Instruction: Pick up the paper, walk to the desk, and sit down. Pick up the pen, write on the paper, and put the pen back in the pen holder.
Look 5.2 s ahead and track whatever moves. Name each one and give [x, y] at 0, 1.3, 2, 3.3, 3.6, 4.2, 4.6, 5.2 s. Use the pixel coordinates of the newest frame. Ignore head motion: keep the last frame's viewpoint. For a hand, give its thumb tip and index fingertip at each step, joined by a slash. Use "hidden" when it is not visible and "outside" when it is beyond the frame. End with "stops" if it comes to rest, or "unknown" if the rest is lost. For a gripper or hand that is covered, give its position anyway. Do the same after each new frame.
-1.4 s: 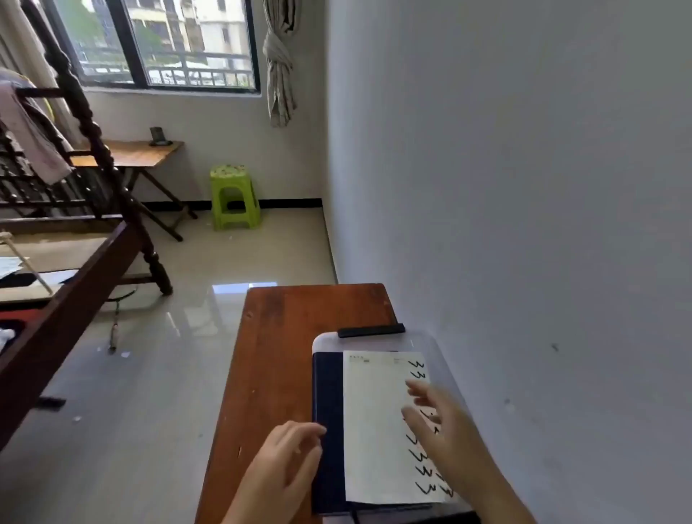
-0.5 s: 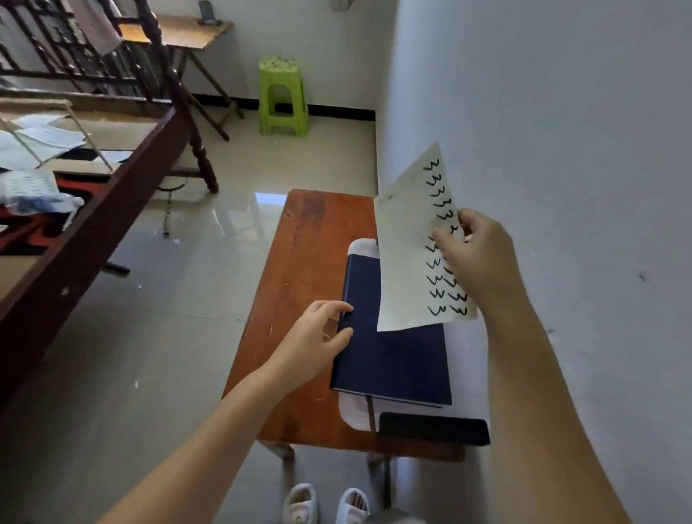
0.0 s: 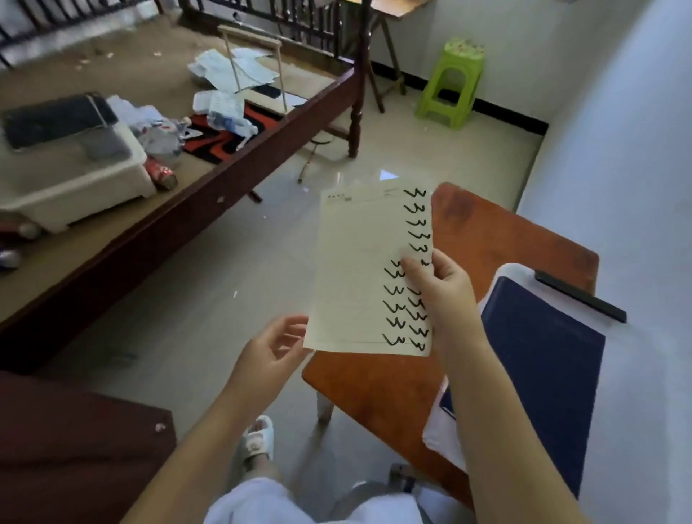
sheet of paper with handwritten 3s: [371, 270] [351, 68] [458, 15] outside outside outside outside outside
left hand: [319, 335]/[319, 320] [291, 105]/[296, 96] [409, 20]/[414, 19] outside outside outside outside outside
right hand: [401, 254]/[398, 253] [363, 63]/[363, 64] [467, 8]/[466, 9] outside outside outside outside outside

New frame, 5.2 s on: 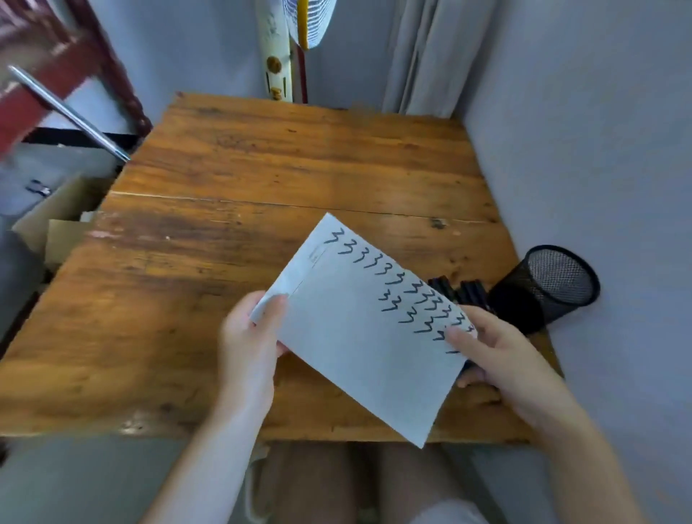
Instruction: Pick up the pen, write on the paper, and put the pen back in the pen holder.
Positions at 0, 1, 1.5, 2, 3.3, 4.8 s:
sheet of paper with handwritten 3s: [365, 324] [353, 374] stops
black marker pen: hidden [455, 315] [433, 431] [456, 377] [388, 363] [436, 355]
left hand: [296, 282]/[295, 291] [289, 424]/[291, 403] [388, 403]/[383, 387] [404, 373]/[394, 428] [336, 387]/[323, 381] [390, 360]/[369, 395]
right hand: [440, 328]/[428, 309] [454, 320]/[462, 315] [427, 386]/[420, 393] [398, 323]/[410, 371] [362, 336]/[363, 357] [387, 323]/[396, 358]

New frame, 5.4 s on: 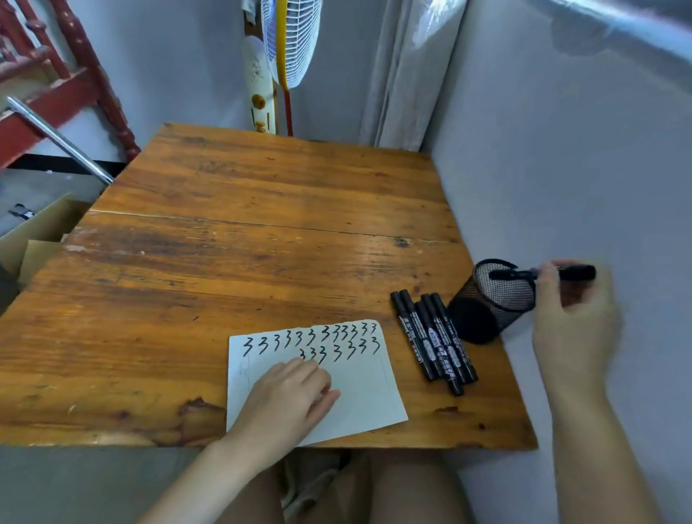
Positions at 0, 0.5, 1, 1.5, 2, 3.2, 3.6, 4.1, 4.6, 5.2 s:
black marker pen: [543, 273] [486, 297] stops
black marker pen: [413, 336] [413, 336] [383, 329] [331, 355] [376, 313] [354, 356] [348, 364] [357, 345] [557, 290] [511, 307]
left hand: [337, 388]/[322, 396] [335, 391]/[325, 398] [333, 385]/[326, 379] [312, 381]/[299, 385] [294, 364]/[263, 384] [291, 382]/[271, 389] [322, 381]/[296, 390] [331, 364]/[307, 375] [339, 392]/[319, 411] [334, 391]/[314, 409]
right hand: [550, 263]/[547, 264] [458, 316]/[463, 299] [393, 332]/[396, 328] [299, 350]/[309, 391] [353, 301]/[348, 327] [330, 332]/[321, 359] [327, 339]/[324, 372] [335, 324]/[320, 347] [581, 280]/[572, 276] [422, 337]/[431, 328]

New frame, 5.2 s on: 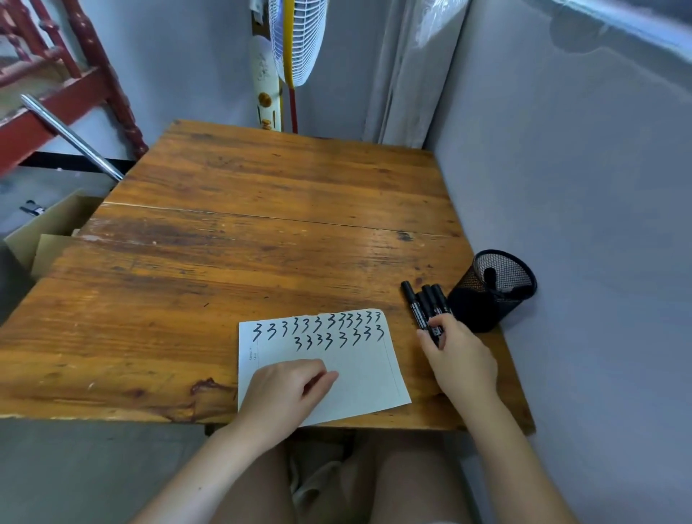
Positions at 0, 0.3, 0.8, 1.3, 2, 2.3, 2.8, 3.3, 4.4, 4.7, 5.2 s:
black marker pen: [419, 313] [419, 308] [341, 338] [346, 327] [340, 345] [333, 356] [333, 358] [354, 350] [535, 256] [508, 284] [508, 284]
left hand: [338, 372]/[320, 390] [337, 373]/[321, 387] [308, 355]/[299, 340] [319, 355]/[305, 394] [281, 373]/[265, 373] [278, 375]/[265, 374] [277, 375]/[265, 373] [297, 367]/[280, 366] [317, 372]/[311, 381] stops
right hand: [424, 324]/[432, 316] [426, 315]/[436, 316] [353, 315]/[350, 327] [317, 327]/[315, 360] [310, 326]/[310, 342] [302, 341]/[304, 349] [304, 343]/[307, 355] [329, 327]/[320, 358] [548, 248]/[547, 241] [524, 265]/[534, 248] [438, 330]/[446, 327]

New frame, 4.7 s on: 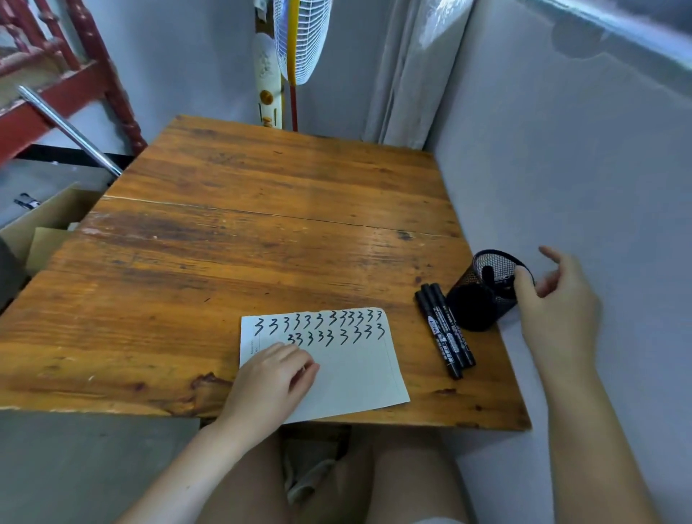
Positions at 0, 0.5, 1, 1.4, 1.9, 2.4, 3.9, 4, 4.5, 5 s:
black marker pen: [438, 335] [432, 314] [338, 342] [374, 300] [316, 351] [319, 357] [509, 257] [546, 251] [511, 282] [511, 282]
black marker pen: [444, 326] [444, 326] [444, 326] [444, 326] [444, 326] [444, 326] [444, 326] [444, 326] [444, 326] [427, 291]
left hand: [317, 364]/[311, 375] [319, 366]/[313, 373] [309, 369]/[290, 372] [258, 339]/[249, 387] [275, 379]/[261, 376] [275, 379]/[261, 379] [333, 372]/[329, 354] [331, 383]/[328, 371] [324, 384]/[328, 371] [341, 377]/[343, 341]
right hand: [524, 265]/[533, 248] [438, 328]/[445, 325] [349, 322]/[338, 338] [363, 287]/[354, 307] [295, 342]/[295, 348] [299, 341]/[301, 357] [562, 255]/[553, 252] [581, 245]/[571, 241] [502, 282]/[500, 272] [439, 316]/[442, 317]

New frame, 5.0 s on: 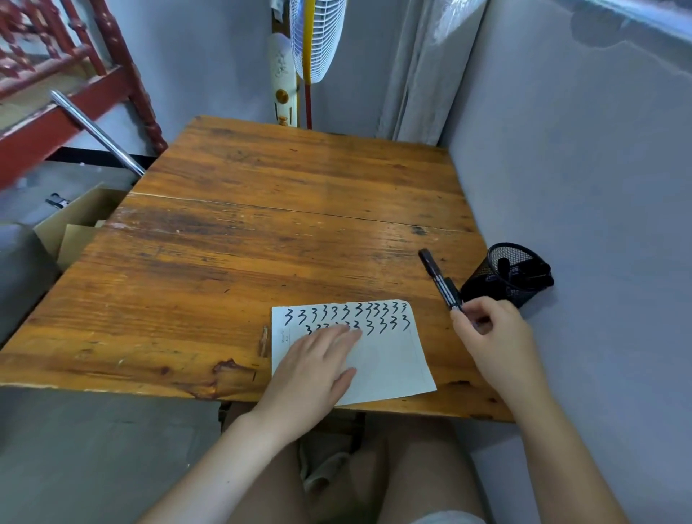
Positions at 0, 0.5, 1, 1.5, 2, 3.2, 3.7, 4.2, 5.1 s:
black marker pen: [441, 283] [357, 332] [381, 303] [332, 352] [334, 357] [356, 321] [533, 254] [500, 258] [500, 258]
black marker pen: [455, 293] [455, 293] [455, 293] [455, 293] [455, 293] [455, 293] [455, 293] [455, 293] [352, 342]
left hand: [355, 365]/[357, 331] [332, 362]/[312, 376] [309, 362]/[284, 374] [291, 381]/[292, 367] [291, 381]/[292, 366] [347, 344]/[328, 360] [333, 368]/[323, 378] [334, 367]/[323, 378] [314, 359]/[306, 339]
right hand: [453, 308]/[456, 309] [331, 325]/[332, 354] [363, 291]/[358, 315] [310, 341]/[304, 336] [314, 342]/[306, 351] [375, 291]/[358, 301] [549, 234]/[550, 237] [537, 248]/[539, 240] [369, 325]/[365, 333]

